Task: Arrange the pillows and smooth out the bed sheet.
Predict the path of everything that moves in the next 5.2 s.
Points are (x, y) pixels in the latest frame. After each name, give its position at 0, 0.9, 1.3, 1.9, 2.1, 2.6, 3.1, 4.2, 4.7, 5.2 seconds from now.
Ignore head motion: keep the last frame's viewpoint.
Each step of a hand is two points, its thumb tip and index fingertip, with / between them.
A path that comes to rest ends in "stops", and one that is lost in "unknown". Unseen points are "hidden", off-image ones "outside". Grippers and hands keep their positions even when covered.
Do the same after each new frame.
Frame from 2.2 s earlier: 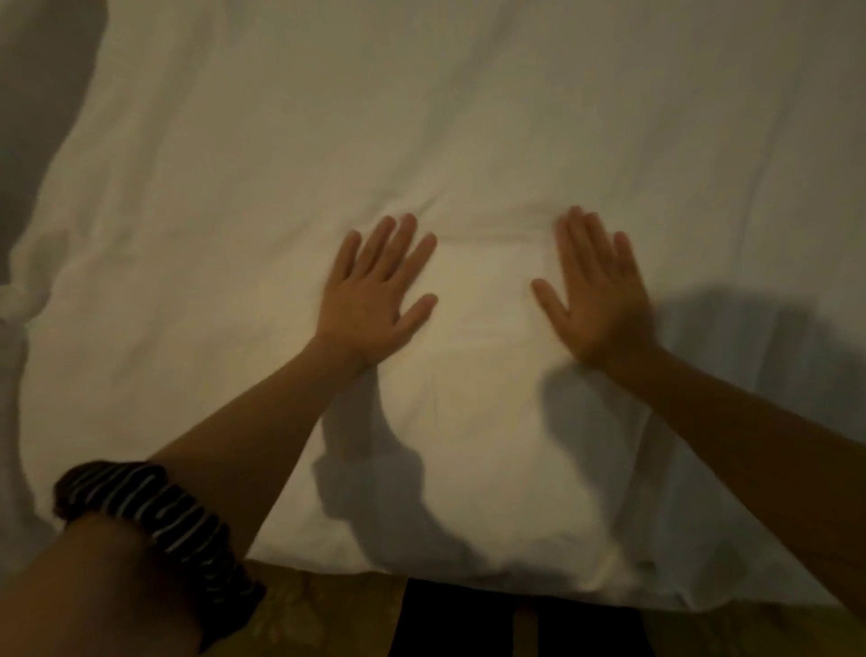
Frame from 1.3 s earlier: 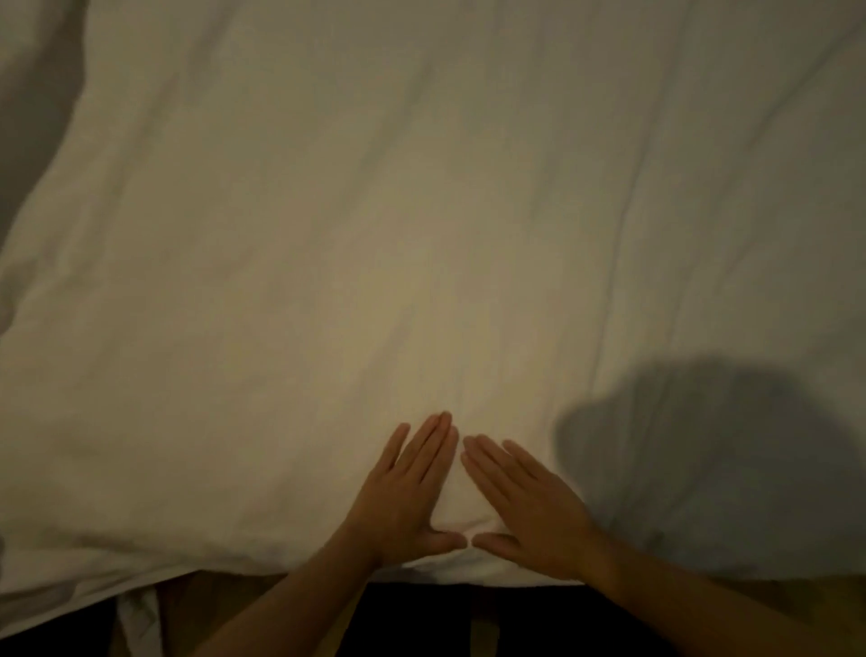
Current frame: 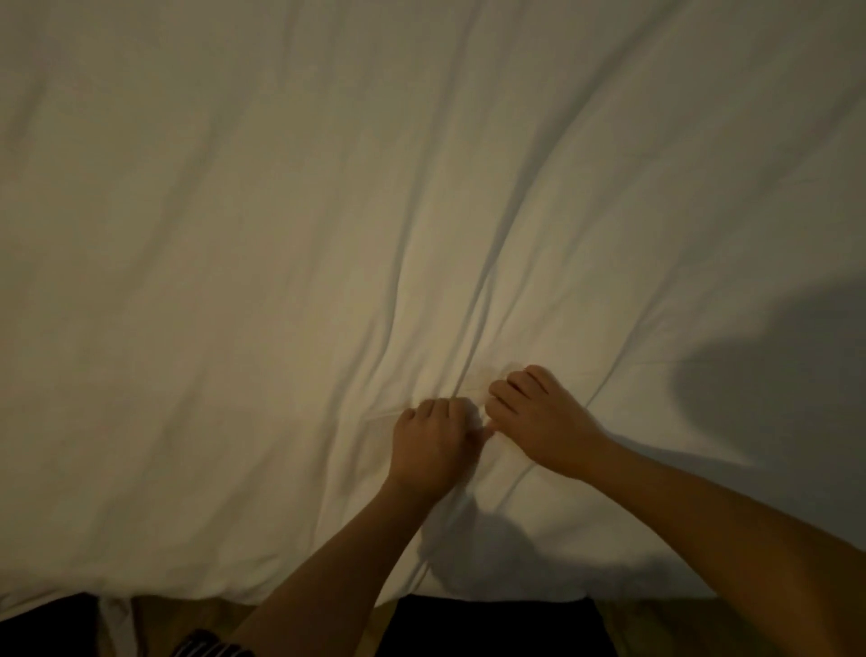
white bed sheet: (433, 284) (453, 309) (460, 324) (463, 387) (451, 425) (465, 393) (471, 330) (489, 322) (594, 318) (675, 302)
left hand: (489, 418)/(460, 419) (502, 528)/(473, 503) (494, 553)/(484, 547) (498, 564)/(491, 563) (505, 580)/(501, 593) (528, 611)/(511, 610) (497, 445)/(469, 394) (543, 551)/(509, 443) (647, 502)/(621, 459) (743, 474)/(710, 453)
right hand: (497, 414)/(496, 403) (534, 480)/(528, 462) (556, 499)/(556, 506) (592, 541)/(576, 520) (622, 593)/(592, 584) (665, 614)/(634, 601) (539, 429)/(538, 392) (542, 529)/(555, 440) (675, 468)/(648, 412) (755, 457)/(739, 411)

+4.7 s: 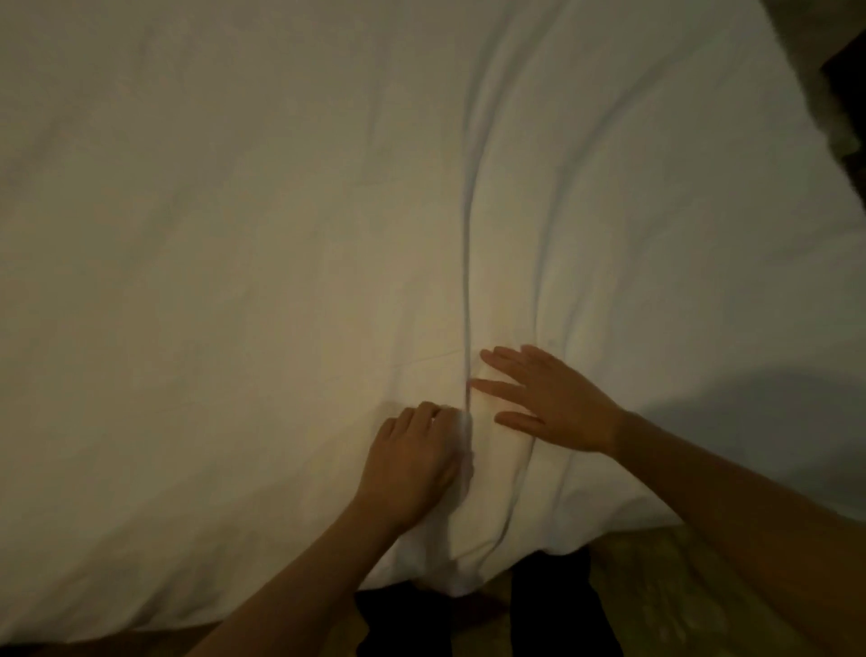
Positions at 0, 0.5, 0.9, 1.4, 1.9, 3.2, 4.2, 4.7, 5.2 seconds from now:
white bed sheet: (419, 284) (486, 268) (465, 285) (480, 266) (461, 266) (526, 260) (579, 269) (570, 255) (574, 245)
left hand: (474, 446)/(456, 413) (553, 411)/(526, 396) (549, 448)/(546, 454) (627, 465)/(584, 459) (485, 331)/(452, 264) (611, 407)/(586, 363) (693, 416)/(677, 431) (716, 447)/(705, 453) (656, 330)/(605, 287)
right hand: (497, 412)/(479, 370) (564, 397)/(547, 358) (563, 401)/(558, 404) (587, 425)/(586, 421) (505, 296)/(493, 266) (626, 392)/(611, 340) (695, 401)/(689, 396) (723, 424)/(735, 420) (637, 291)/(615, 265)

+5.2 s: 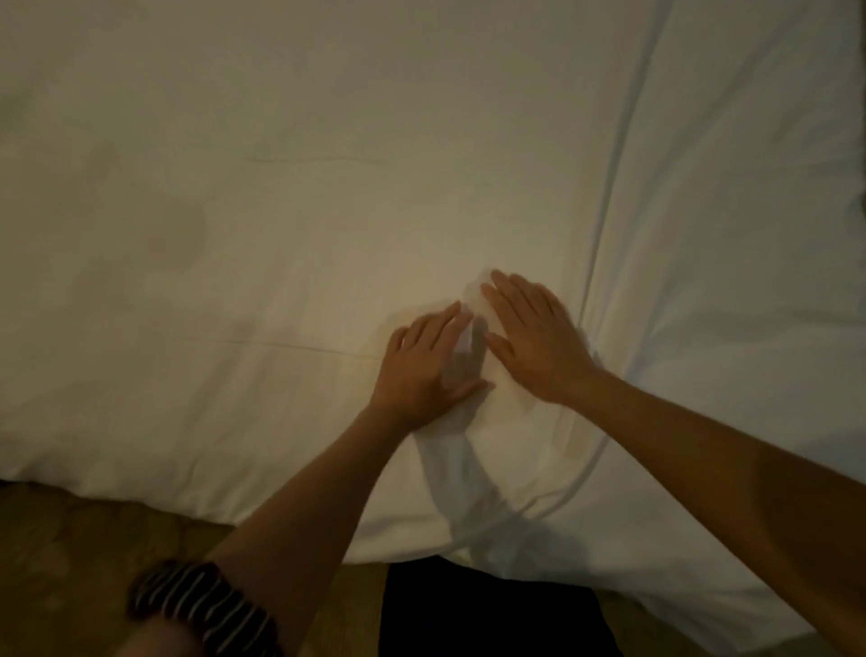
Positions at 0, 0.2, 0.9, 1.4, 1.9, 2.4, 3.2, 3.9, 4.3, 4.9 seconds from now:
white bed sheet: (433, 264) (449, 280) (452, 278) (495, 299) (505, 328) (527, 333) (519, 278) (505, 294) (538, 302) (583, 357)
left hand: (487, 377)/(464, 315) (451, 297)/(440, 236) (498, 494)/(485, 405) (619, 536)/(606, 500) (617, 533)/(622, 545) (659, 561)/(645, 569) (623, 353)/(588, 291) (619, 522)/(617, 443) (650, 602)/(652, 529) (703, 560)/(711, 541)
right hand: (490, 329)/(493, 294) (524, 274)/(538, 230) (503, 482)/(509, 415) (665, 498)/(672, 470) (678, 500)/(694, 503) (753, 542)/(731, 544) (641, 356)/(628, 314) (653, 514)/(656, 442) (752, 588)/(758, 497) (799, 565)/(793, 530)

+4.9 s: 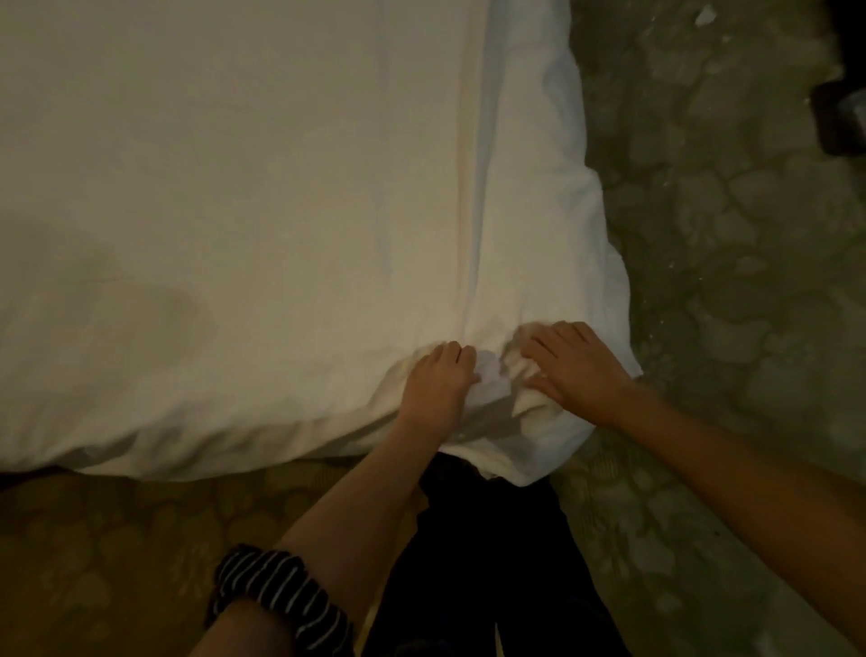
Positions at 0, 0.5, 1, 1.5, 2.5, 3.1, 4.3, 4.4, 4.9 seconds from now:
white bed sheet: (311, 230) (309, 221) (321, 217) (351, 216) (341, 216) (347, 212) (404, 185) stops
left hand: (469, 397)/(462, 374) (484, 386)/(479, 392) (526, 406)/(510, 383) (557, 371)/(556, 376) (469, 198)/(435, 146) (540, 301)/(494, 239) (700, 403)/(629, 380) (720, 418)/(658, 397) (765, 388)/(699, 393)
right hand: (525, 374)/(530, 352) (552, 377)/(555, 385) (564, 348)/(598, 332) (604, 338)/(603, 345) (520, 182)/(528, 145) (520, 294)/(530, 239) (740, 304)/(680, 256) (754, 317)/(694, 274) (760, 279)/(691, 262)

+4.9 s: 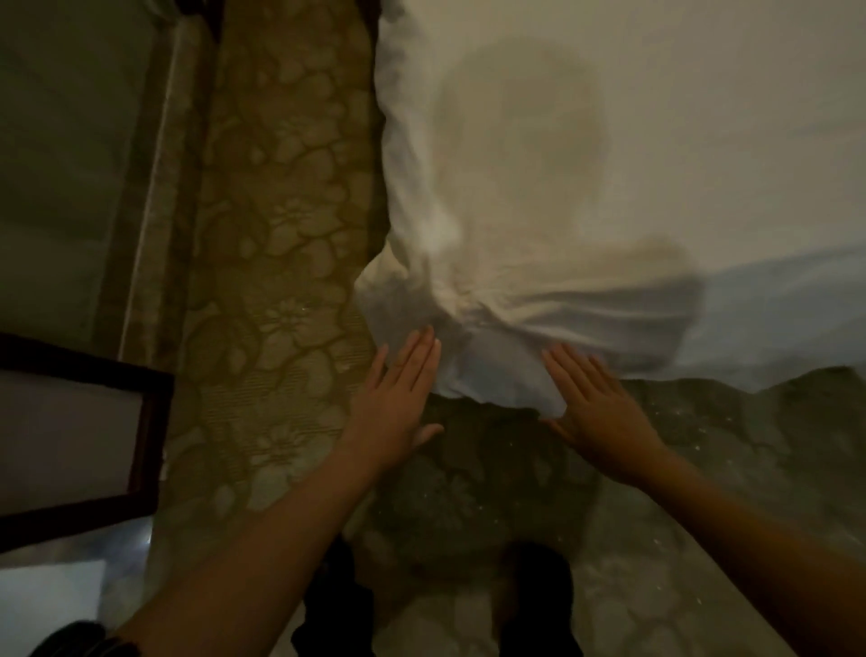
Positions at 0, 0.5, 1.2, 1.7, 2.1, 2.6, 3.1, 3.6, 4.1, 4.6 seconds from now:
white bed sheet: (616, 196) (616, 196) (616, 196) (585, 210) (576, 204) (603, 199) (620, 195) (633, 208) (575, 207) (540, 206)
left hand: (438, 437)/(435, 344) (488, 351)/(484, 292) (474, 337)/(477, 278) (488, 363)/(495, 323) (468, 399)/(479, 341) (531, 332)/(545, 295) (582, 321)/(606, 293) (575, 337)/(598, 311) (470, 356)/(483, 309) (439, 365)/(389, 312)
right hand: (542, 408)/(554, 345) (537, 346)/(540, 285) (518, 325)/(517, 271) (519, 377)/(518, 336) (537, 373)/(521, 349) (559, 342)/(560, 309) (610, 327)/(609, 302) (605, 345)/(604, 318) (529, 377)/(500, 335) (462, 370)/(442, 335)

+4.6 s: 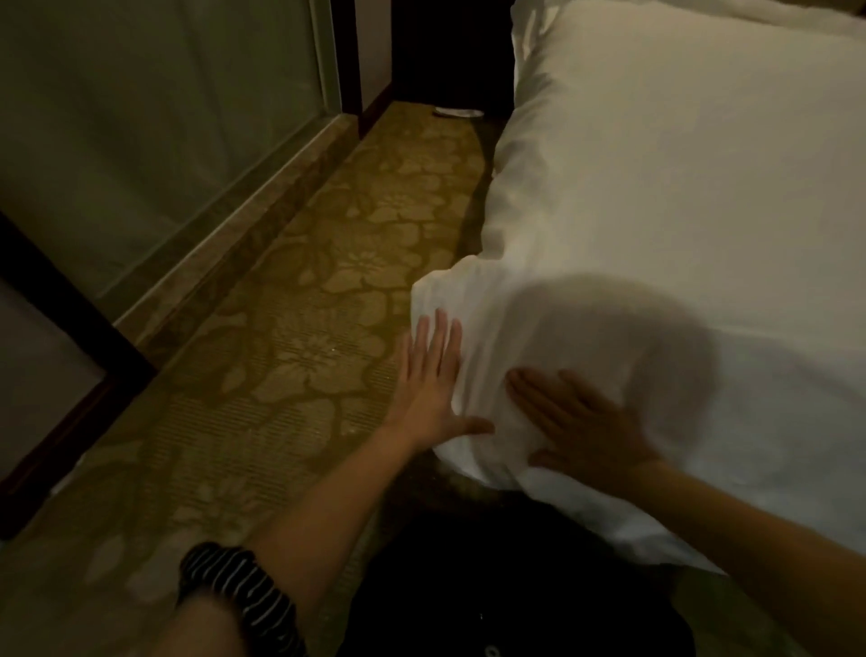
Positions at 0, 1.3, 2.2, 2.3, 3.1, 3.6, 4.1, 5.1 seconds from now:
white bed sheet: (670, 278) (656, 319) (659, 357) (665, 372) (673, 358) (709, 372) (710, 384) (845, 291)
left hand: (497, 426)/(453, 316) (456, 507)/(429, 470) (371, 500)/(379, 497) (353, 504)/(366, 502) (400, 498)/(403, 497) (443, 525)/(444, 497) (452, 500)/(453, 473) (735, 383)/(797, 310)
right hand: (528, 447)/(515, 377) (507, 487)/(512, 421) (480, 537)/(503, 447) (481, 543)/(498, 459) (526, 501)/(531, 485) (507, 557)/(508, 545) (529, 512)/(538, 475) (764, 405)/(809, 342)

